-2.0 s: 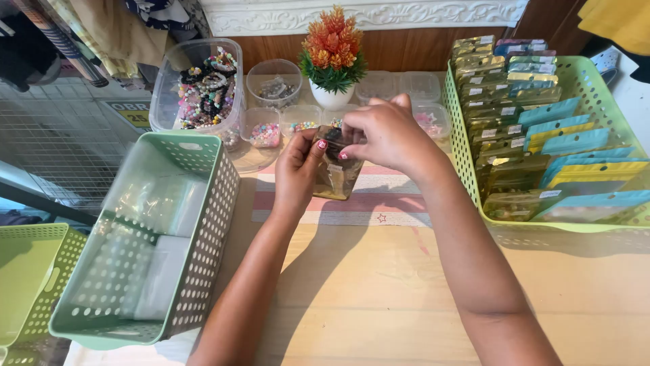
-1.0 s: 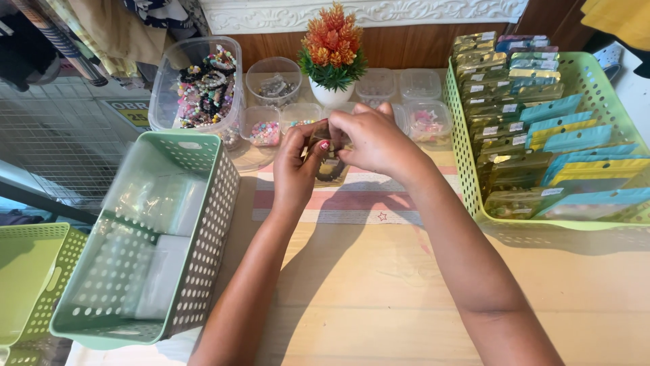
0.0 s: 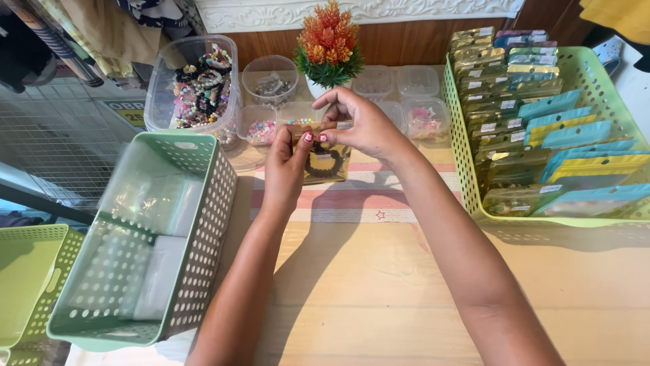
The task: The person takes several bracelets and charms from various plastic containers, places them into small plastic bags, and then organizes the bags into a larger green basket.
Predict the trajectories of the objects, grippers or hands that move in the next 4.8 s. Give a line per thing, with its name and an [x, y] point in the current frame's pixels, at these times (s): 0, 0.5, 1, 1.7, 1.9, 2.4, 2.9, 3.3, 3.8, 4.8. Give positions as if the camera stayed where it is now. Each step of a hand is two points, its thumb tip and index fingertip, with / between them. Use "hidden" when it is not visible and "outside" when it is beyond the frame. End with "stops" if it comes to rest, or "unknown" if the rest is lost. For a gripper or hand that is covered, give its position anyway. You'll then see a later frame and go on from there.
gold zip pouch: [323, 156] [314, 155] [301, 132] [292, 117] [288, 111] [298, 136] [301, 114] [292, 114] [306, 126] [550, 207]
black bead bracelet: [323, 161] [315, 161] [300, 136] [295, 125] [291, 120] hidden hidden hidden [308, 132] hidden
left hand: [309, 135]/[311, 132] [303, 134]/[303, 134] [301, 134]/[292, 123] [286, 129]/[281, 121] [287, 130]/[273, 117] [294, 143]/[308, 140] [297, 134]/[288, 122] [281, 129]/[276, 124] [291, 131]/[312, 114] [540, 189]/[539, 184]
right hand: [322, 138]/[316, 109] [312, 138]/[313, 118] [305, 139]/[304, 113] [310, 126]/[310, 114] [307, 128]/[310, 119] [310, 141]/[297, 114] [309, 133]/[316, 120] [325, 110]/[321, 122] [322, 123]/[326, 108] [568, 217]/[577, 203]

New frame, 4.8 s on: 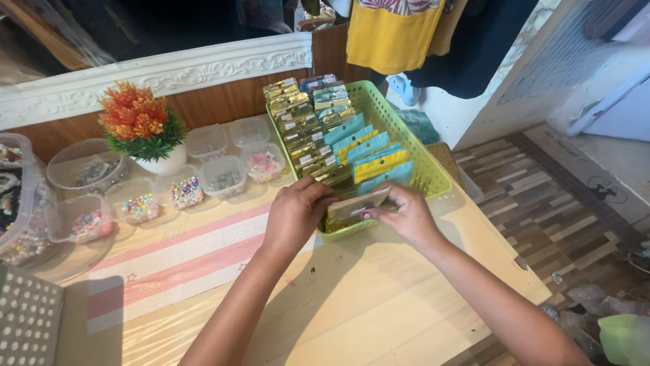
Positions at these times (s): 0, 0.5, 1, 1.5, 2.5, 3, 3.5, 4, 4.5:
gold zip pouch: [355, 208] [348, 220] [352, 215] [351, 215] [358, 215] stops
left hand: [331, 201]/[330, 197] [328, 200]/[327, 195] [340, 211]/[335, 195] [340, 212]/[339, 197] [339, 215]/[336, 181] [215, 209]/[195, 178] [199, 217]/[188, 201] [196, 223]/[184, 206] [190, 228]/[182, 209]
right hand: [367, 213]/[368, 200] [372, 212]/[371, 204] [383, 208]/[383, 193] [396, 196]/[407, 137] [380, 194]/[367, 158] [213, 250]/[165, 234] outside outside/[7, 355] outside

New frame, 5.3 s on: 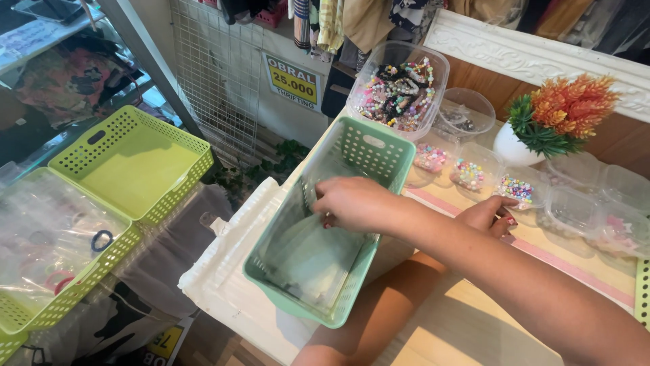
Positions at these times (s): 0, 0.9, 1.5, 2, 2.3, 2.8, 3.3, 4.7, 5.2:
clear plastic bag: [310, 239] [332, 214] [349, 204] [475, 196] [499, 199] [490, 198] [503, 205] [514, 246] [462, 201]
left hand: [509, 221]/[515, 202] [502, 211]/[506, 195] [497, 211]/[500, 196] [455, 150]/[498, 183] [481, 179]/[482, 155] [483, 189]/[482, 163] [497, 186]/[492, 172] [508, 212]/[531, 210] [472, 196]/[485, 183]
right hand: [329, 222]/[324, 214] [338, 181]/[337, 178] [358, 176]/[353, 172] [505, 178]/[507, 174] [535, 175]/[522, 167] [525, 193]/[527, 172] [539, 191]/[551, 186] [525, 210]/[508, 198] [462, 126]/[461, 117]

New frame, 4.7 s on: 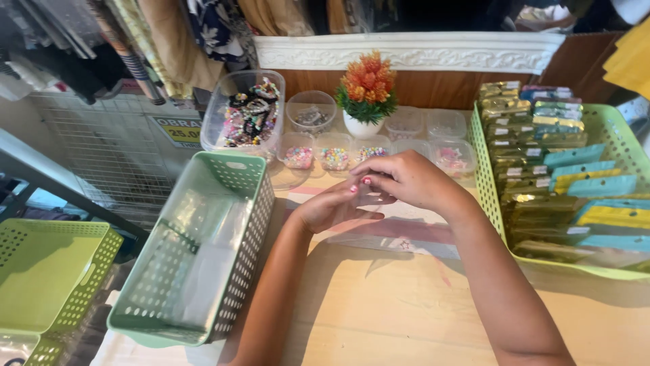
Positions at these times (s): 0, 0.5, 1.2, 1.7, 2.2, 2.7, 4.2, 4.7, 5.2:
clear plastic bag: [374, 211] [346, 188] [340, 183] [335, 180] [336, 171] [337, 166] [347, 173] [327, 146] [331, 161]
white and gray bead bracelet: hidden hidden hidden [291, 117] [335, 153] [341, 146] [356, 168] [348, 163] [347, 152]
left hand: [355, 187]/[383, 176] [349, 181]/[359, 165] [347, 182]/[360, 167] [331, 170]/[345, 155] [322, 152]/[334, 140] [326, 149]/[334, 145] [350, 171]/[344, 153] [321, 153]/[317, 143] [326, 156]/[323, 147]
right hand: [364, 181]/[352, 176] [304, 131]/[301, 124] [267, 100]/[269, 100] [308, 94]/[299, 97] [350, 134]/[343, 131] [355, 135]/[351, 128] [350, 157]/[348, 146] [356, 166]/[353, 149] [359, 147]/[356, 143]

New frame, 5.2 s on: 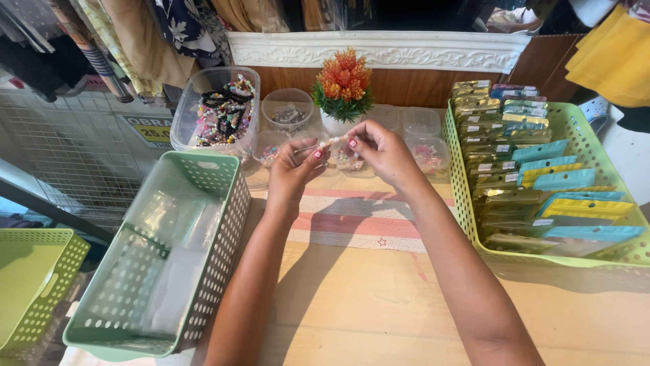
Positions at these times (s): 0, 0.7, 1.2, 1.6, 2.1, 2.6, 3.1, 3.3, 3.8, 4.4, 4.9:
clear plastic bag: [323, 158] [352, 177] [357, 174] [360, 178] [357, 174] [359, 183] [367, 188] [367, 193] [361, 196] [335, 160] [309, 140]
white and gray bead bracelet: [338, 148] [372, 126] [380, 141] [373, 152] [363, 156] [364, 166] [373, 181] [371, 190] [361, 199] [343, 158] [315, 156]
left hand: [317, 153]/[314, 144] [352, 179]/[344, 164] [348, 176]/[342, 162] [354, 182]/[348, 166] [352, 177]/[344, 163] [347, 174]/[345, 163] [349, 173]/[356, 171] [358, 186]/[360, 174] [352, 175]/[353, 164] [322, 156]/[314, 143] [314, 154]/[302, 141]
right hand: [350, 144]/[347, 140] [381, 115]/[376, 110] [388, 130]/[385, 118] [370, 141]/[365, 128] [365, 151]/[362, 137] [361, 164]/[359, 152] [363, 169]/[357, 158] [360, 173]/[357, 163] [357, 175]/[345, 158] [349, 153]/[348, 131] [338, 161]/[337, 131]

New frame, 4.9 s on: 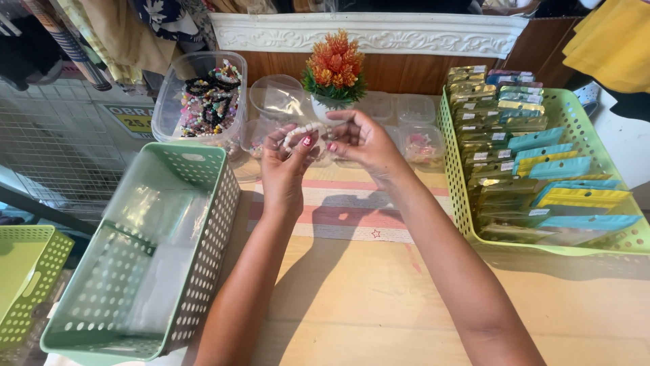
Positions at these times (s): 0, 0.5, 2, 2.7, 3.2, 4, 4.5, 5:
clear plastic bag: [301, 127] [307, 131] [447, 196] [438, 187] [428, 195] [445, 200] [470, 202] [470, 202]
white and gray bead bracelet: [307, 143] [306, 145] [449, 197] [439, 188] [430, 198] [446, 209] [466, 210] [466, 210]
bunch of blue and yellow pouches: [583, 209] [583, 209] [583, 209] [583, 209] [582, 216] [630, 211] [621, 216] [634, 226]
left hand: [306, 142]/[293, 127] [296, 135]/[292, 125] [448, 194]/[446, 181] [438, 183]/[436, 172] [434, 190]/[429, 173] [442, 194]/[436, 147] [610, 220]/[621, 165] [614, 241]/[629, 182]
right hand: [330, 149]/[329, 117] [330, 150]/[333, 120] [595, 224]/[627, 186] [606, 233]/outside [594, 242]/[593, 204] [632, 225]/[630, 209] [599, 236]/[593, 216] [617, 248]/[612, 226]

